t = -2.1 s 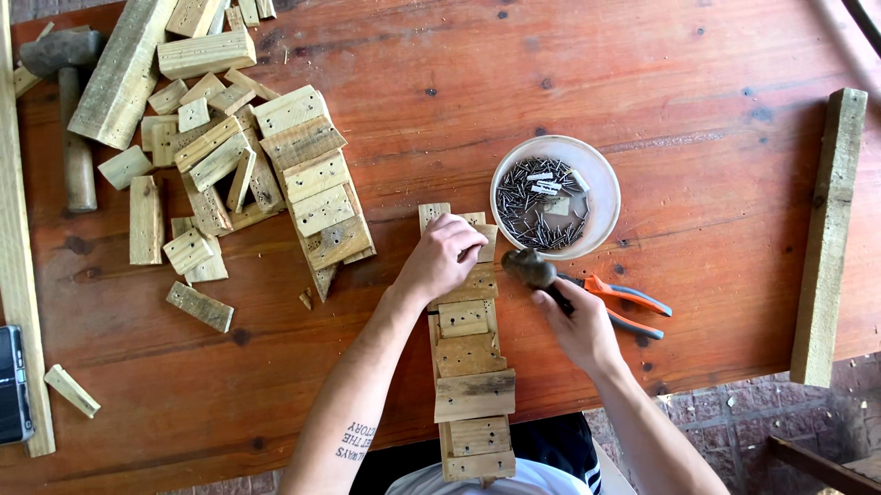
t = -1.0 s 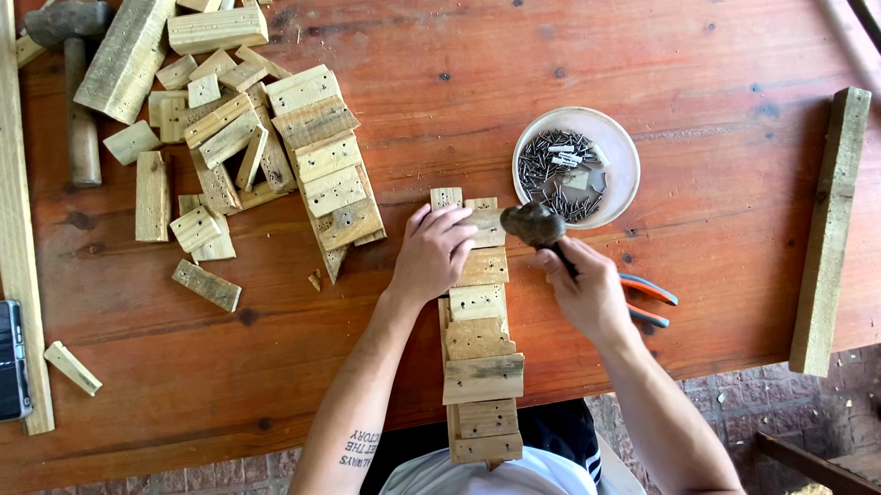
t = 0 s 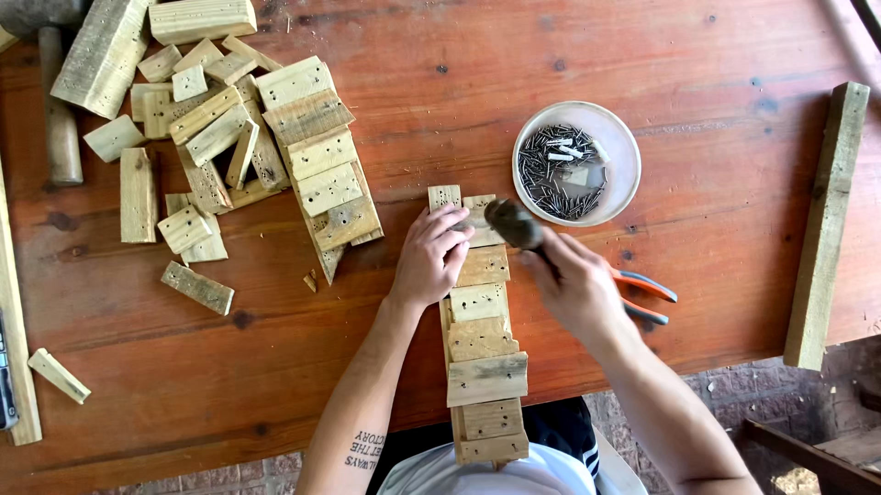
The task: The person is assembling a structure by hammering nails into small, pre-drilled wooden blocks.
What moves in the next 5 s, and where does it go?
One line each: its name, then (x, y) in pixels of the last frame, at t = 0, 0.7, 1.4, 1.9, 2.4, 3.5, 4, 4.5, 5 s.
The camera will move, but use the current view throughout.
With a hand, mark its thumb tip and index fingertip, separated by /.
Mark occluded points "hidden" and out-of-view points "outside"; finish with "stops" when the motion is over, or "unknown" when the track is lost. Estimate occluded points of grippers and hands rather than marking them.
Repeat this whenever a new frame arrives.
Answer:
ball-peen hammer with yellow handle: (531, 242) (559, 299) (560, 298) (567, 291) (567, 290) (560, 277) (498, 247) (497, 242) (491, 235)
small metal nail: hidden hidden hidden (514, 181) (441, 225) (452, 230) (445, 226) stops
left hand: (466, 243)/(475, 234) (504, 226)/(501, 221) (530, 184)/(537, 185) (504, 179)/(505, 184) (440, 227)/(440, 228) (445, 233)/(451, 234) (445, 232)/(442, 222) (447, 229)/(437, 219) (447, 233)/(435, 207)
right hand: (520, 252)/(526, 233) (549, 308)/(556, 285) (554, 310)/(561, 281) (560, 303)/(564, 278) (558, 302)/(558, 281) (546, 285)/(549, 291) (493, 259)/(493, 249) (488, 252)/(487, 237) (482, 245)/(484, 250)

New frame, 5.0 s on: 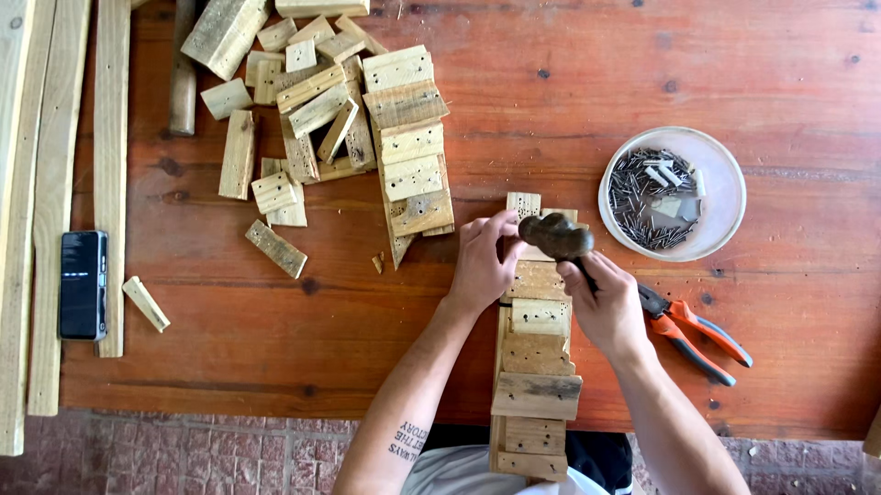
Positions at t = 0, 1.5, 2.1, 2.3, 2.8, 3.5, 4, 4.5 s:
ball-peen hammer with yellow handle: (573, 254) (576, 250) (579, 257) (574, 254) (570, 253) (558, 251) (634, 296) (627, 321)
left hand: (522, 243)/(517, 215) (516, 250)/(522, 217) (524, 240)/(523, 239) (522, 241)/(519, 243) (524, 285)/(518, 263) (521, 304)/(519, 273) (521, 273)/(516, 247) (524, 228)/(520, 229)
right hand: (562, 263)/(561, 267) (576, 256)/(569, 244) (571, 267)/(574, 251) (568, 262)/(566, 254) (565, 262)/(568, 251) (553, 266)/(561, 250) (625, 307)/(627, 286) (612, 333)/(629, 310)

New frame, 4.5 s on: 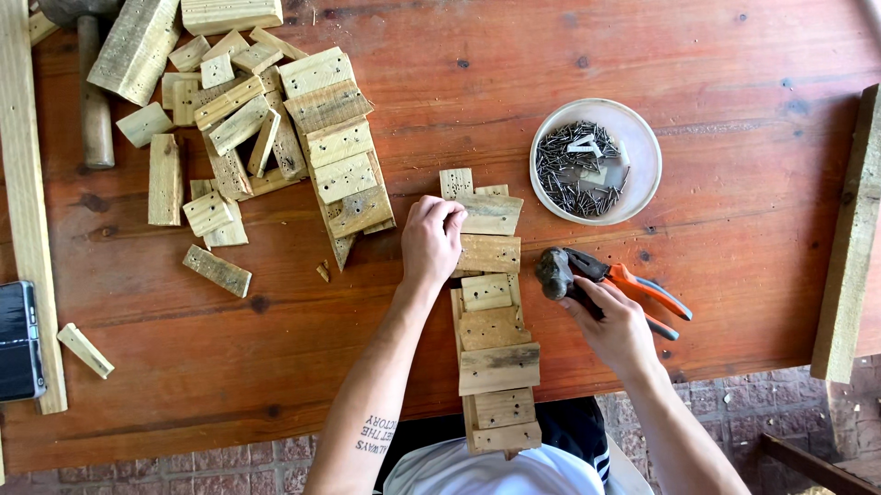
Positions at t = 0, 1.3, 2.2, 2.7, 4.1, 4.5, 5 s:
ball-peen hammer with yellow handle: (573, 287) (514, 211) (534, 236) (572, 269) (573, 293) (574, 305) (580, 310)
long wooden assembly of nailed blocks: (491, 318) (490, 332) (492, 317) (489, 300) (487, 253) stops
left hand: (463, 214)/(460, 215) (484, 286)/(471, 250) (485, 275)/(446, 234) (477, 281)/(473, 273) (477, 302)/(472, 303) (469, 260)/(464, 256) (518, 253)/(517, 254)
right hand: (561, 301)/(573, 277) (509, 231)/(515, 227) (524, 246)/(527, 227) (562, 280)/(561, 273) (563, 306)/(571, 285) (567, 315)/(574, 290) (569, 321)/(578, 298)

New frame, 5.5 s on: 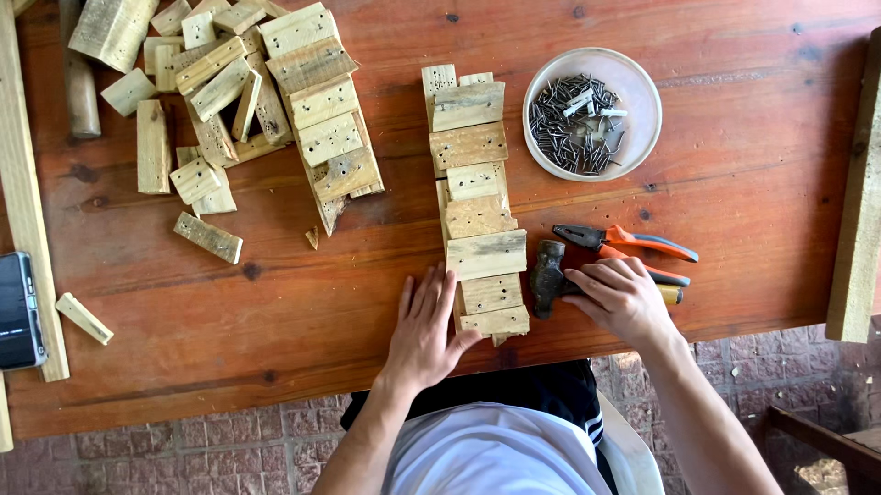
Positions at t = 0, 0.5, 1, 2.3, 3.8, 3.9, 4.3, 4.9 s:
ball-peen hammer with yellow handle: (578, 285) (604, 287) stops
long wooden assembly of nailed blocks: (478, 206) (466, 176) (442, 47) (445, 62) stops
small rectangular wooden frame: (235, 114) (235, 114) (235, 114) (216, 97) (448, 274) (450, 268) (452, 261) (452, 261)
brown wooden slat: (248, 106) (248, 106) (248, 106) (248, 106) (248, 106) (248, 106) (470, 279) (454, 302)
left hand: (482, 334)/(454, 271) (476, 308)/(448, 255) (442, 189)/(414, 147) (226, 148)/(185, 124) (432, 323)/(394, 290) (437, 316)/(399, 282) (443, 286)/(431, 261) (415, 287)/(419, 279)
right hand: (564, 296)/(568, 274) (508, 300)/(508, 260) (480, 183)/(482, 135) (246, 134)/(267, 91) (492, 324)/(500, 282) (492, 322)/(504, 279) (482, 287)/(479, 255) (479, 303)/(479, 288)

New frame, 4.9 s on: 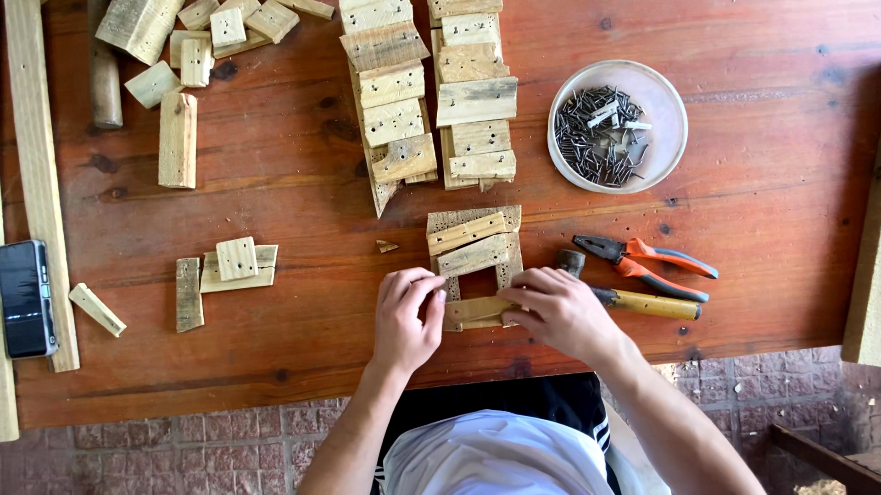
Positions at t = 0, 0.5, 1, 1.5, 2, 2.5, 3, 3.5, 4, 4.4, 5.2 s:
pale grey-streaked wooden slat: (474, 256) (474, 258) (484, 293) stops
yellowish drilled wooden slat: (467, 232) (467, 232) (467, 232) (467, 232) (467, 232) (467, 232) (467, 232) (466, 249) (481, 269) stops
left hand: (441, 292)/(445, 284) (445, 295)/(442, 268) (465, 321)/(449, 276) (477, 331)/(461, 291) (478, 329)/(460, 295) (478, 328)/(462, 298) (481, 330)/(462, 296) (483, 329)/(468, 300) (477, 330)/(455, 299) (472, 325)/(447, 289) (475, 328)/(456, 298)
right hand: (504, 311)/(504, 296) (498, 289)/(494, 264) (502, 310)/(501, 286) (503, 301)/(496, 289) (503, 306)/(496, 290) (514, 331)/(499, 300) (510, 331)/(498, 295) (488, 256)/(479, 249) (507, 316)/(510, 284) (520, 313)/(522, 290) (517, 325)/(521, 308)

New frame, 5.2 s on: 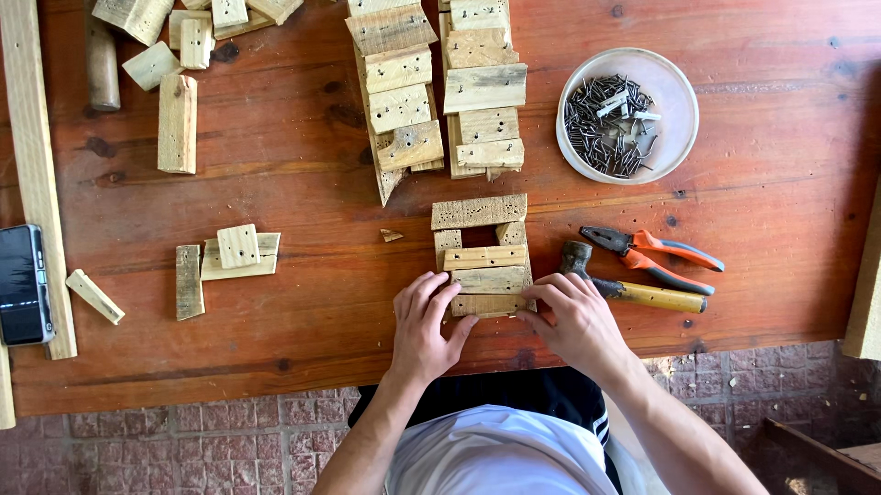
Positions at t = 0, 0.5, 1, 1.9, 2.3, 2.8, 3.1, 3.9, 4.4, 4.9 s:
brown wooden slat: (490, 304) (489, 302) (487, 305) hidden hidden hidden hidden (475, 293) stops
yellowish drilled wooden slat: (485, 257) (485, 257) (486, 258) hidden hidden hidden hidden (468, 243) stops
small pale drilled wooden block: (229, 11) (229, 11) (229, 11) (229, 11) (240, 22) (202, 40) (281, 80) (454, 204) (450, 207) (440, 206)
small brown wooden block: (274, 8) (274, 8) (274, 8) (274, 8) outside (266, 19) (314, 61) (504, 188) (476, 206) (483, 206)
left hand: (478, 317)/(458, 286) (476, 316)/(456, 281) (476, 317)/(457, 281) (256, 71)/(243, 52) (246, 42)/(237, 13) (211, 62)/(199, 43) (285, 102)/(271, 87) (444, 223)/(452, 196) (452, 226)/(450, 203) (452, 229)/(427, 208)
right hand: (519, 314)/(524, 297) (518, 311)/(525, 283) (512, 311)/(513, 274) (285, 63)/(282, 34) (268, 19)/outside (264, 42)/(260, 3) (317, 92)/(305, 47) (480, 219)/(504, 164) (467, 232)/(468, 181) (484, 226)/(467, 184)

